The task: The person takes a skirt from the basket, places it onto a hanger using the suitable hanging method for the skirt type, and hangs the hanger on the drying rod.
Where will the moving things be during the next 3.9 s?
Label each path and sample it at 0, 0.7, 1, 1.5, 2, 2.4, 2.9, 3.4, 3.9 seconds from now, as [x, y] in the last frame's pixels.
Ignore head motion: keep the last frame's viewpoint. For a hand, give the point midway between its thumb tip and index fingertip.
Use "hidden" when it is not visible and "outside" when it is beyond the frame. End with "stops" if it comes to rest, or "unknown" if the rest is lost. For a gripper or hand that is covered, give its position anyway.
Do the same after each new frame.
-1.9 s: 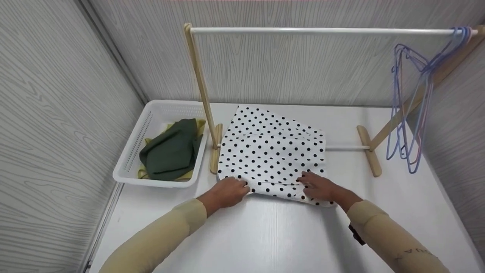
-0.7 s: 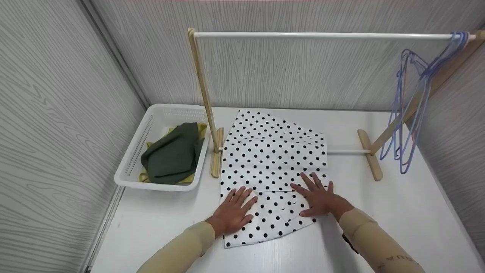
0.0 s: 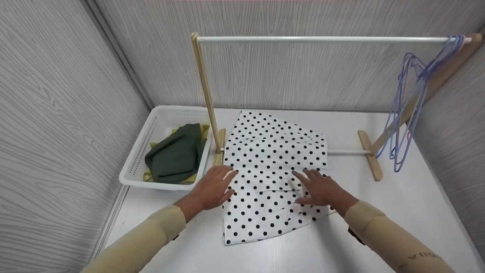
blue plastic hanger: hidden hidden hidden [403, 101] [398, 101] [396, 95] [386, 96] [377, 101] hidden
left hand: [231, 176] [198, 177] [198, 179] [202, 175] [203, 176] [203, 176] [204, 171] [212, 159] unknown
right hand: [292, 181] [347, 113] [378, 102] [404, 106] [402, 110] [390, 102] [377, 102] [374, 111] unknown

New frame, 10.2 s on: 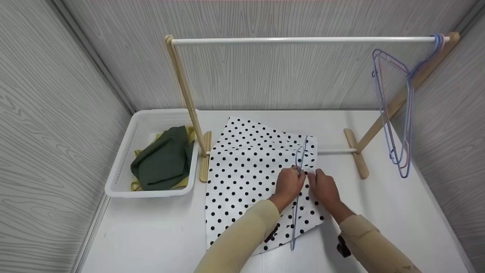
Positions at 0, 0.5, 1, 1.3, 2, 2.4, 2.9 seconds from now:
white polka-dot skirt: [256, 180] [257, 181] [280, 186] [278, 187] [282, 179] [270, 193] [300, 165]
blue plastic hanger: [298, 188] [284, 185] [270, 183] [268, 182] [276, 175] [292, 171] [324, 139]
left hand: [297, 171] [282, 163] [271, 161] [268, 159] [276, 143] [270, 152] [204, 158]
right hand: [308, 173] [312, 172] [322, 167] [321, 179] [264, 191] [283, 178] [315, 153]

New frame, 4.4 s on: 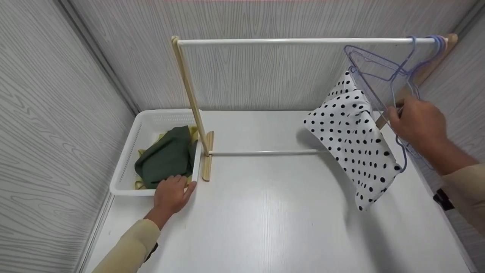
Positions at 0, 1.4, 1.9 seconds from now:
blue plastic hanger: hidden [381, 92] [359, 80]

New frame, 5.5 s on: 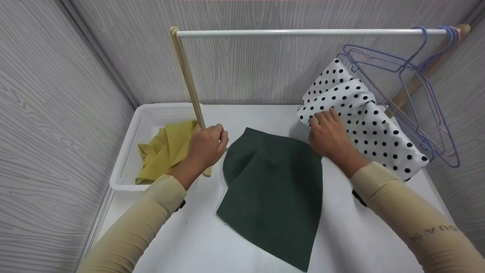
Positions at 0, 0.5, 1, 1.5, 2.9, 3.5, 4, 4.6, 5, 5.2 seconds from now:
dark green skirt: [274, 194] [276, 196] [271, 194] [270, 195] [269, 192] [285, 196] [281, 194] [287, 189] [286, 189] [285, 184]
left hand: [219, 132] [242, 170] [241, 182] [240, 181] [246, 156] [261, 138] [263, 134] [250, 140] [236, 135] [235, 132]
right hand: [310, 123] [292, 170] [298, 158] [298, 161] [281, 148] [283, 142] [275, 137] [294, 137] [307, 136] [314, 136]

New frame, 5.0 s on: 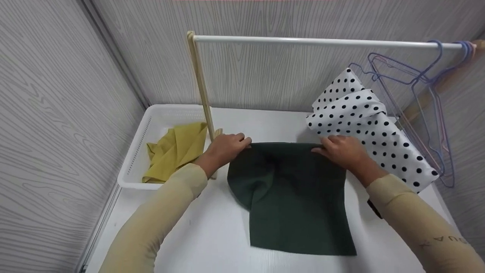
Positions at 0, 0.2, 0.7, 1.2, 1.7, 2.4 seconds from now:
left hand: [246, 140] [246, 137] [269, 146] [271, 139] [273, 147] [247, 162]
right hand: [316, 144] [323, 144] [280, 148] [278, 137] [284, 128] [314, 115]

